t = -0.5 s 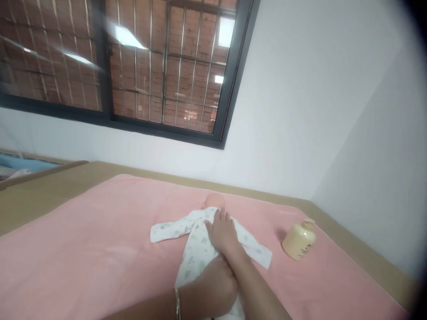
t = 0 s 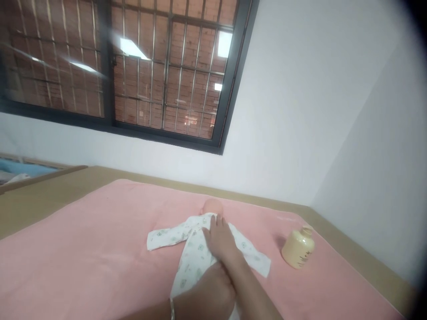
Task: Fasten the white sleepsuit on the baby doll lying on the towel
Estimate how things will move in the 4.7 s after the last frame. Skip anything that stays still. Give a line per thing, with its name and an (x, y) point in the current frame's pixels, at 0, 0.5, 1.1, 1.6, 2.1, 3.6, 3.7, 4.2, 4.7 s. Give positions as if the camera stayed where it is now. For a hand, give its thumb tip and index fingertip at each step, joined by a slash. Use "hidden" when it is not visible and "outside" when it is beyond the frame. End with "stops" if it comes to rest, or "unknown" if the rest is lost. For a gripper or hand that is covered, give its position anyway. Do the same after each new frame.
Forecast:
baby doll in white patterned sleepsuit: (202, 255) (205, 251) (211, 261) (211, 252) (209, 248) (210, 251) stops
right hand: (204, 227)/(211, 215) (215, 221)/(215, 222) (218, 215)/(221, 224) (218, 213)/(219, 223) stops

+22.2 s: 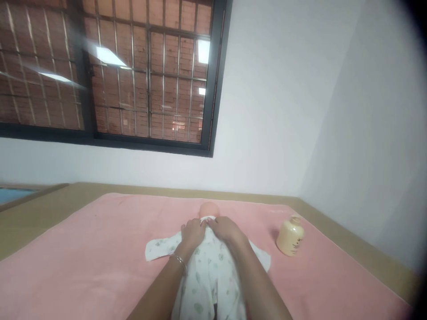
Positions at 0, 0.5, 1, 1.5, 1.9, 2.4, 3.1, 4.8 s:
left hand: (204, 219)/(203, 226) (204, 220)/(202, 226) (204, 220)/(203, 227) (205, 220)/(203, 226) (206, 219)/(203, 227) (205, 220)/(204, 226) (205, 220)/(203, 225) (191, 219)/(188, 228)

